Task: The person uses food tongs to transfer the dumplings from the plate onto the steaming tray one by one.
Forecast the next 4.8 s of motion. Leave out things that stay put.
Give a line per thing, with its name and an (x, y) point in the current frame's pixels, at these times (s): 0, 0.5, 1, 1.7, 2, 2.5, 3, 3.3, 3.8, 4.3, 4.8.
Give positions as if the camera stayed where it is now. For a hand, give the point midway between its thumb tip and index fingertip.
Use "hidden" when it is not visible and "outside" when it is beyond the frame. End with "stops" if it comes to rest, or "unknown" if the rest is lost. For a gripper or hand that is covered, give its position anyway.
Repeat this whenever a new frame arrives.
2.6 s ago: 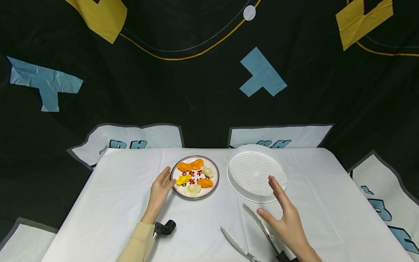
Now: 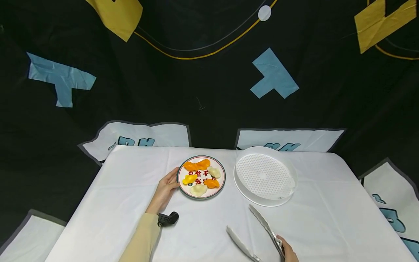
metal food tongs: (264, 232) (262, 223) (253, 200) (241, 192) (239, 191) (239, 189) (241, 186) (244, 183) (263, 179) (278, 176) (293, 176)
orange dumpling: (211, 183) (211, 183) (211, 183) (211, 183) (211, 183) (211, 183) (212, 177) (215, 174) (231, 166) (247, 163) (264, 160)

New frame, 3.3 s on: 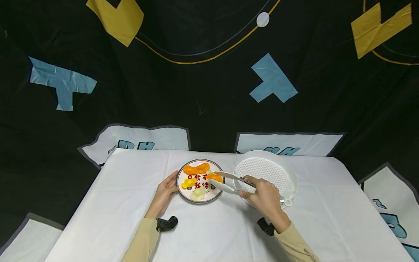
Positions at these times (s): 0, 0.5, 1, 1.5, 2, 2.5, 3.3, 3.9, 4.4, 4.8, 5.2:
metal food tongs: (244, 187) (263, 182) (278, 179) (292, 180) (298, 180) (298, 181) (275, 180) (245, 185) (237, 183) stops
orange dumpling: (215, 178) (231, 169) (247, 166) (263, 163) (270, 165) stops
right hand: (237, 185) (253, 179) (270, 177) (285, 176) (291, 176) (290, 177) (269, 178) (238, 183) (230, 181) stops

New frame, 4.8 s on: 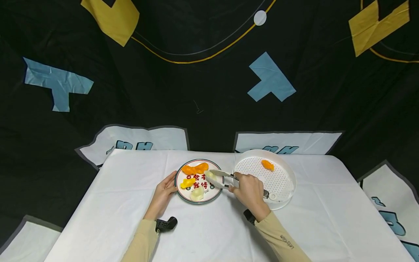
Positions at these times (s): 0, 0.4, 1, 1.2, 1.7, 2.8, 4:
metal food tongs: (234, 183) (235, 182) (244, 180) (251, 179) (275, 181) (307, 190) (291, 187)
white dumpling: (211, 175) (209, 173) (217, 169) (220, 167) (244, 166) (276, 173) (274, 178)
right hand: (227, 180) (227, 180) (237, 177) (242, 177) (266, 178) (297, 185) (282, 183)

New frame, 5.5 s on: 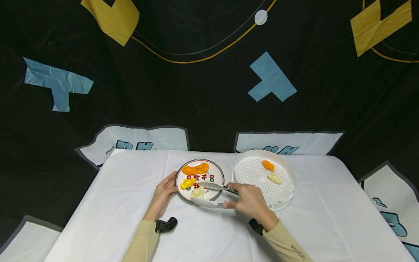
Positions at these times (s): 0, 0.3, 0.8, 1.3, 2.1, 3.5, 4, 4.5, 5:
metal food tongs: (228, 197) (226, 197) (229, 195) (234, 191) (264, 176) (279, 178) (279, 176) (269, 173) (241, 182)
white dumpling: (198, 192) (198, 192) (200, 189) (203, 184) (235, 166) (255, 167) stops
right hand: (220, 194) (218, 194) (221, 192) (226, 187) (257, 174) (272, 172) (272, 172) (263, 171) (235, 181)

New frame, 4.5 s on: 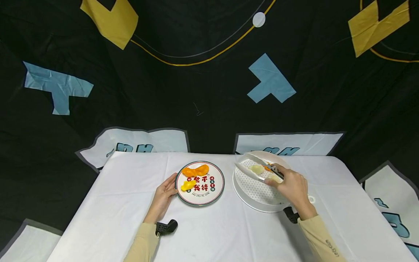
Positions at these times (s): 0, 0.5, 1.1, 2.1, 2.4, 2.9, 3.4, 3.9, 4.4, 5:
metal food tongs: (269, 175) (241, 183) (219, 192) (215, 187) (220, 186) (224, 187) (226, 189) (231, 184) (261, 178) (272, 179)
yellow dumpling: (189, 186) (189, 186) (189, 186) (189, 184) (194, 185) (200, 186) (199, 186) (203, 181) (229, 170) (242, 171)
right hand: (263, 173) (235, 182) (213, 189) (207, 184) (212, 183) (216, 184) (218, 186) (224, 182) (251, 174) (264, 175)

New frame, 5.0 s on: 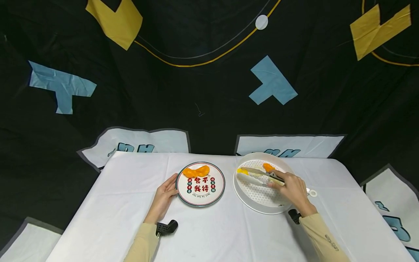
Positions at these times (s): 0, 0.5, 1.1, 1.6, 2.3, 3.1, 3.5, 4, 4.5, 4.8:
metal food tongs: (272, 180) (273, 182) (273, 179) (255, 177) (232, 173) (228, 171) (230, 172) (234, 170) (241, 170) (252, 173)
orange dumpling: (203, 171) (203, 171) (203, 171) (203, 171) (203, 171) (203, 172) (205, 173) (207, 171) (212, 170) (222, 171)
right hand: (265, 176) (266, 177) (267, 174) (248, 173) (227, 170) (220, 168) (222, 168) (226, 167) (234, 167) (245, 171)

